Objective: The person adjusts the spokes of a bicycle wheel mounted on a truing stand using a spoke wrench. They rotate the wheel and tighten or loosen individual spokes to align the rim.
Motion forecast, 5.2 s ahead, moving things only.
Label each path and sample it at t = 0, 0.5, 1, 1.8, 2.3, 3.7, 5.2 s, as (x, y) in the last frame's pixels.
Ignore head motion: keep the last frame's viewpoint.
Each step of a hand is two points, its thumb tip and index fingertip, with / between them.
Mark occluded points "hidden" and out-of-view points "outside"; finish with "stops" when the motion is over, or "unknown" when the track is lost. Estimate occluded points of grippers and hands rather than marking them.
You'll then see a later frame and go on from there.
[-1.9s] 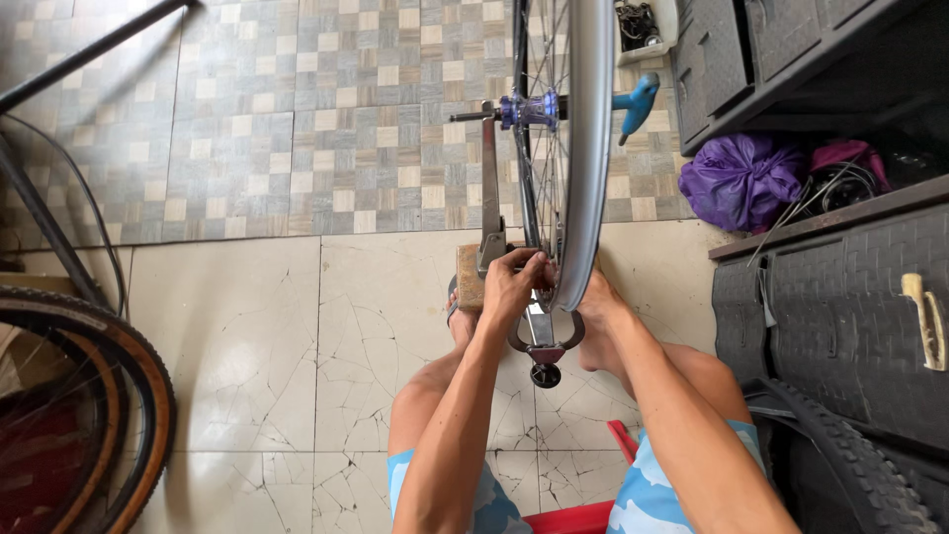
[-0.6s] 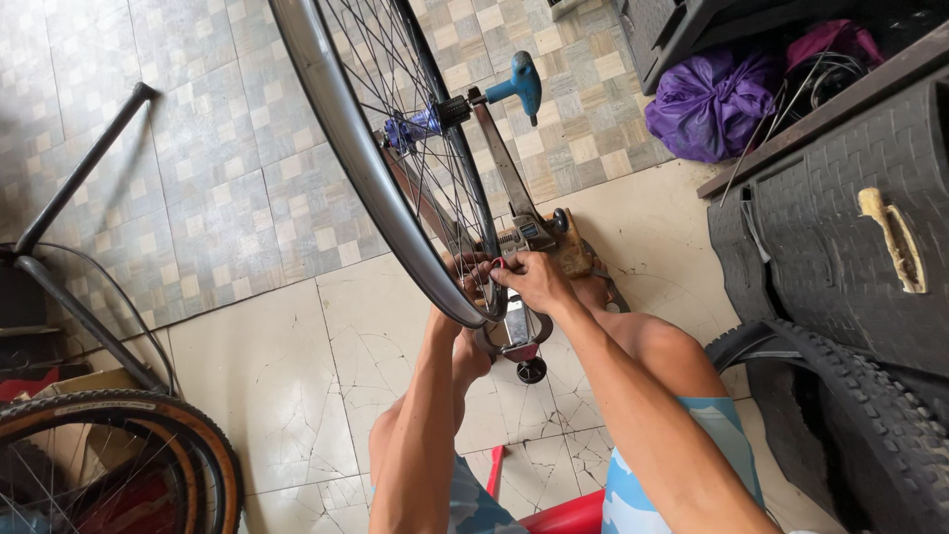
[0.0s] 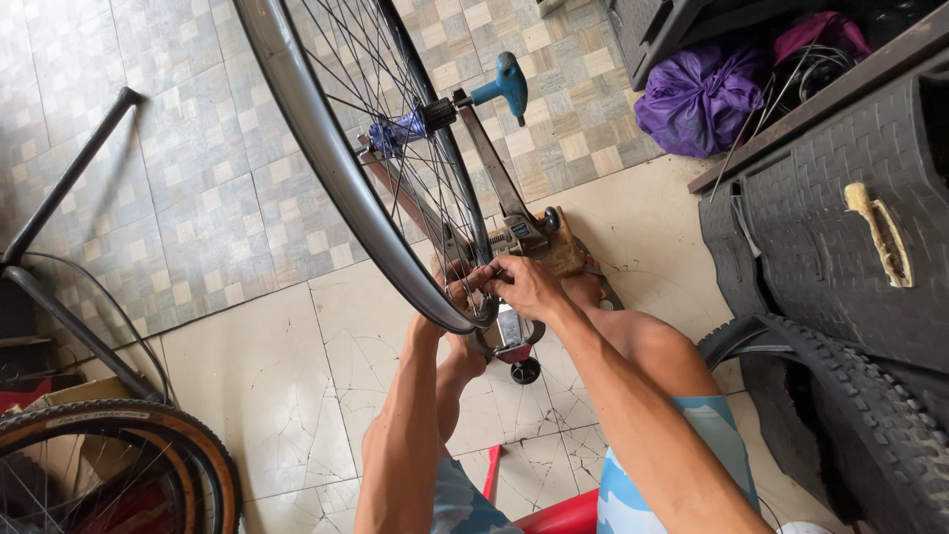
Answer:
bicycle wheel with silver rim and purple hub: (378, 141) (387, 135) (417, 143) (417, 137) (396, 135) (451, 126) (458, 130)
left hand: (487, 267)/(479, 276) (470, 252)/(474, 259) (464, 269)/(473, 269) (482, 273)/(482, 269) (477, 263)/(476, 271) (496, 265)/(490, 275) (488, 266)/(480, 281)
right hand: (483, 285)/(489, 281) (491, 278)/(490, 275) (493, 275)/(498, 273) (481, 290)/(488, 282) (497, 273)/(504, 271) (504, 291)/(493, 280) (512, 274)/(515, 270)

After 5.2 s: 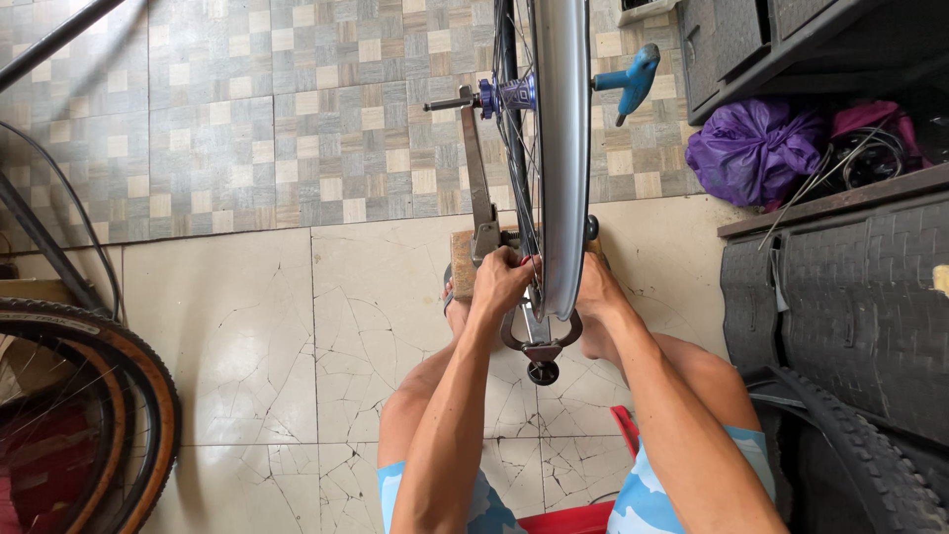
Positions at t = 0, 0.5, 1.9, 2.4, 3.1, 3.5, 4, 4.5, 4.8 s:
bicycle wheel with silver rim and purple hub: (546, 116) (538, 114) (543, 156) (550, 167) (537, 139) (539, 156) (540, 149) (538, 144) (545, 153)
left hand: (536, 260)/(521, 274) (536, 257)/(522, 275) (542, 313)/(540, 293) (541, 239)/(528, 199) (539, 304)/(537, 291) (535, 288)/(516, 251) (541, 287)/(535, 267) (544, 317)/(536, 299) (542, 296)/(527, 264)
right hand: (554, 275)/(556, 272) (543, 271)/(536, 261) (615, 372)/(620, 359) (616, 368)/(621, 357) (611, 374)/(617, 361) stops

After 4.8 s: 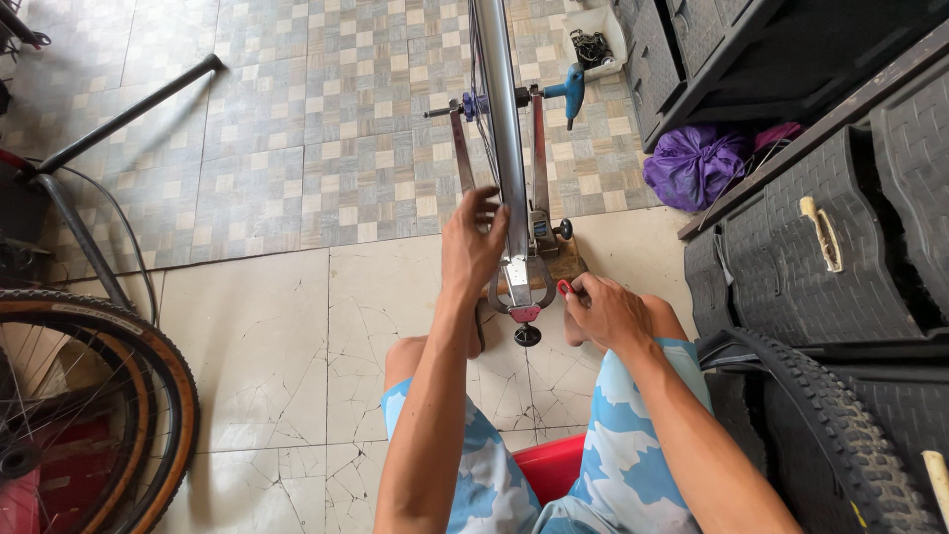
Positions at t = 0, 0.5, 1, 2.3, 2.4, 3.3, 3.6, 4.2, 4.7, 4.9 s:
small red spoke wrench: (564, 288) (542, 308) hidden hidden hidden hidden hidden hidden hidden hidden
left hand: (505, 210)/(494, 195) (510, 222)/(504, 210) (502, 270)/(492, 251) (505, 274)/(498, 257) (511, 265)/(503, 251) (508, 233)/(504, 226) (505, 228)/(497, 215) (508, 240)/(501, 229) stops
right hand: (568, 295)/(577, 292) (545, 314)/(534, 307) (537, 362)/(528, 332) (527, 352)/(546, 336) stops

